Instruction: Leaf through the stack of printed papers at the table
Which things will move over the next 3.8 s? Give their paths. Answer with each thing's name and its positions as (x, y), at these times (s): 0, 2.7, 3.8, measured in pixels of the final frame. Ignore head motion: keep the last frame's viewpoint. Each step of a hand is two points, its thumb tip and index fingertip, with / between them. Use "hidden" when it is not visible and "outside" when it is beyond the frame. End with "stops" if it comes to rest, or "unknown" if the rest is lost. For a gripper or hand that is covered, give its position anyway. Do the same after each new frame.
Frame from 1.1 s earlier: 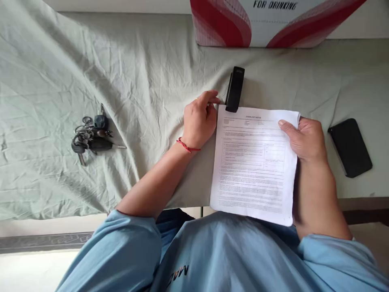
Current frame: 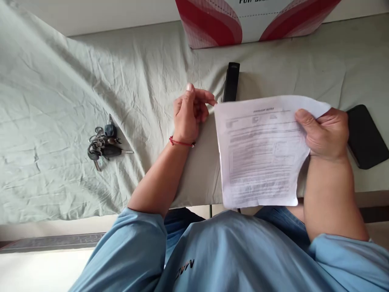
stack of printed white papers: (263, 152) (258, 140) (258, 138)
left hand: (178, 83)/(209, 100) (225, 100)/(206, 119) (219, 93)/(199, 117)

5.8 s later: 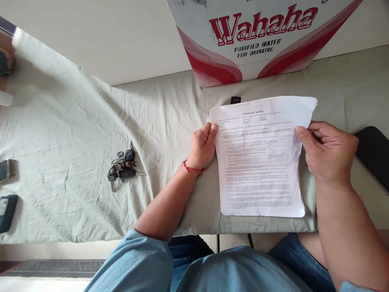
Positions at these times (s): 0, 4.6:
stack of printed white papers: (260, 157) (261, 186)
left hand: (225, 124)/(207, 142) (219, 131)/(229, 115)

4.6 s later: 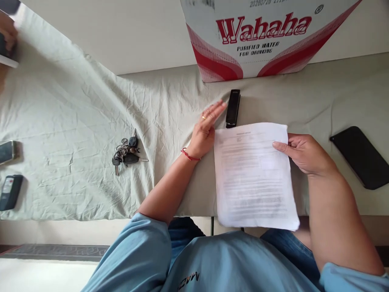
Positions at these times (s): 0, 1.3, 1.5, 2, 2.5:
stack of printed white papers: (254, 176) (257, 151) (257, 151) (254, 153) (253, 153)
left hand: (218, 125)/(228, 111) (222, 119)/(209, 133) (222, 119)/(209, 133) (223, 120)/(210, 133) (226, 121)/(209, 134)

